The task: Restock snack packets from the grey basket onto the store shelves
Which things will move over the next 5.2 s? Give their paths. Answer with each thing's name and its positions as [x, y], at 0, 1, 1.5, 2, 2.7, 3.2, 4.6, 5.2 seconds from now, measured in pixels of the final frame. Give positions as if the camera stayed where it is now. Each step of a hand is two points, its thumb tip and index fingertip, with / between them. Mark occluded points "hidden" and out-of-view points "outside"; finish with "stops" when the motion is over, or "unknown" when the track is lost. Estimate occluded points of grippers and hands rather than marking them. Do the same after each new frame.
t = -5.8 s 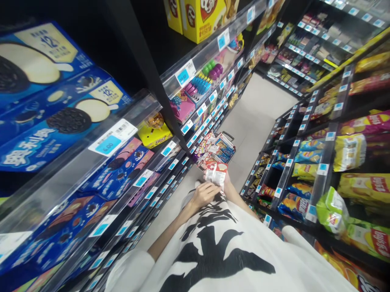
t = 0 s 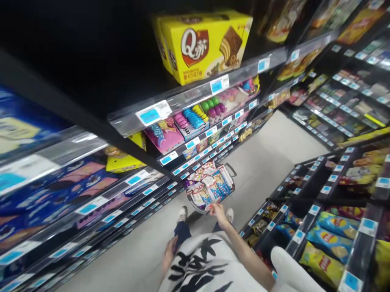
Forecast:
red and white snack packet with yellow lettering: [210, 208] [205, 239] [250, 259] [265, 225] [181, 260] outside [126, 281] [145, 275]
right hand: [210, 200]/[210, 210] [203, 229]/[202, 220] [245, 239]/[248, 235] [275, 205]/[265, 205] [190, 220]/[164, 233] [105, 261]/[59, 289] [130, 272]/[143, 260] [154, 259]/[160, 253]

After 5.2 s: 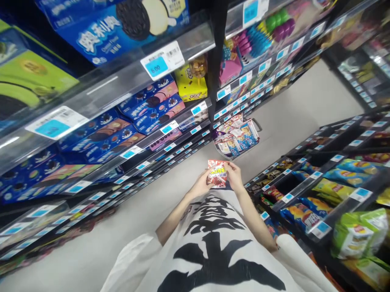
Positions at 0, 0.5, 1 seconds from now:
red and white snack packet with yellow lettering: [216, 173] [201, 155] [194, 136]
left hand: [214, 184]/[215, 165] [205, 162]/[197, 151] [197, 142]/[189, 132]
right hand: [224, 163]/[223, 163] [219, 188]/[222, 188] [214, 197]/[223, 195]

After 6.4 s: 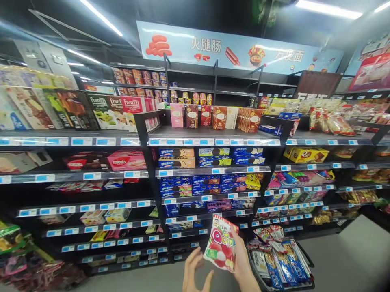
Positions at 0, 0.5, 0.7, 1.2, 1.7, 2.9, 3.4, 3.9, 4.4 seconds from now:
red and white QQ gummy pouch: [222, 243] [214, 253] [231, 239] [250, 241] [251, 240] [255, 247] [261, 256] [272, 269] [287, 244]
left hand: [208, 272]/[202, 258] [216, 257]/[213, 236] [227, 250]/[227, 238] [245, 263]/[250, 274] [245, 259]/[245, 257] [257, 289]/[274, 283] [252, 256]/[244, 245] [274, 272]/[271, 267] [291, 252]/[291, 243]
right hand: [229, 229]/[225, 235] [233, 233]/[219, 225] [235, 228]/[230, 224] [255, 234]/[249, 229] [257, 231]/[250, 228] [268, 236]/[249, 231] [271, 244]/[254, 244] [273, 250]/[264, 255] [296, 244]/[288, 247]

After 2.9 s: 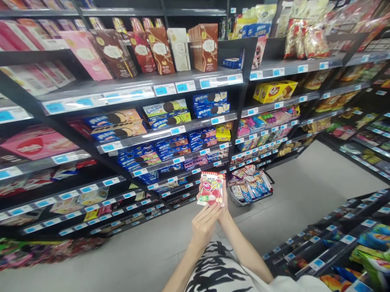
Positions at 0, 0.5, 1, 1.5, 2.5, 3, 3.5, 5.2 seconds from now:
red and white QQ gummy pouch: [211, 189] [221, 192] [235, 196] [251, 176] hidden hidden hidden hidden
left hand: [212, 216]/[224, 209] [213, 195]/[208, 189] [235, 198]/[235, 195] [253, 180]/[254, 175] [233, 164]/[231, 163] unknown
right hand: [221, 179]/[207, 178] [230, 182]/[216, 185] [237, 184]/[231, 189] [257, 174]/[252, 178] [258, 204]/[255, 203] [256, 204]/[253, 203] [254, 202]/[251, 201] [253, 201]/[250, 201]

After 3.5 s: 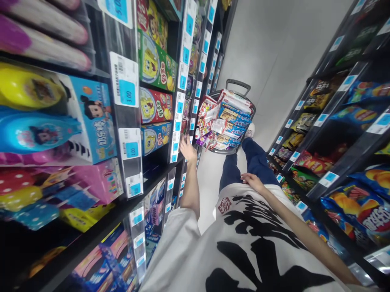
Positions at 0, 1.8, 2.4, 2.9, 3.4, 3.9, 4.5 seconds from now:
red and white QQ gummy pouch: hidden hidden [209, 143] [210, 142] [250, 167] [231, 219] [225, 245]
left hand: [190, 147]/[187, 138] [182, 141]/[182, 139] [220, 157]/[220, 150] [221, 151]/[218, 145] [250, 171]/[249, 170] [226, 237]/[219, 221] [229, 259]/[230, 242]
right hand: [244, 177]/[241, 177] [243, 176]/[240, 176] [243, 176]/[241, 176] [256, 173]/[252, 173] [265, 170]/[261, 155] [236, 216]/[233, 205] [224, 247]/[226, 237]

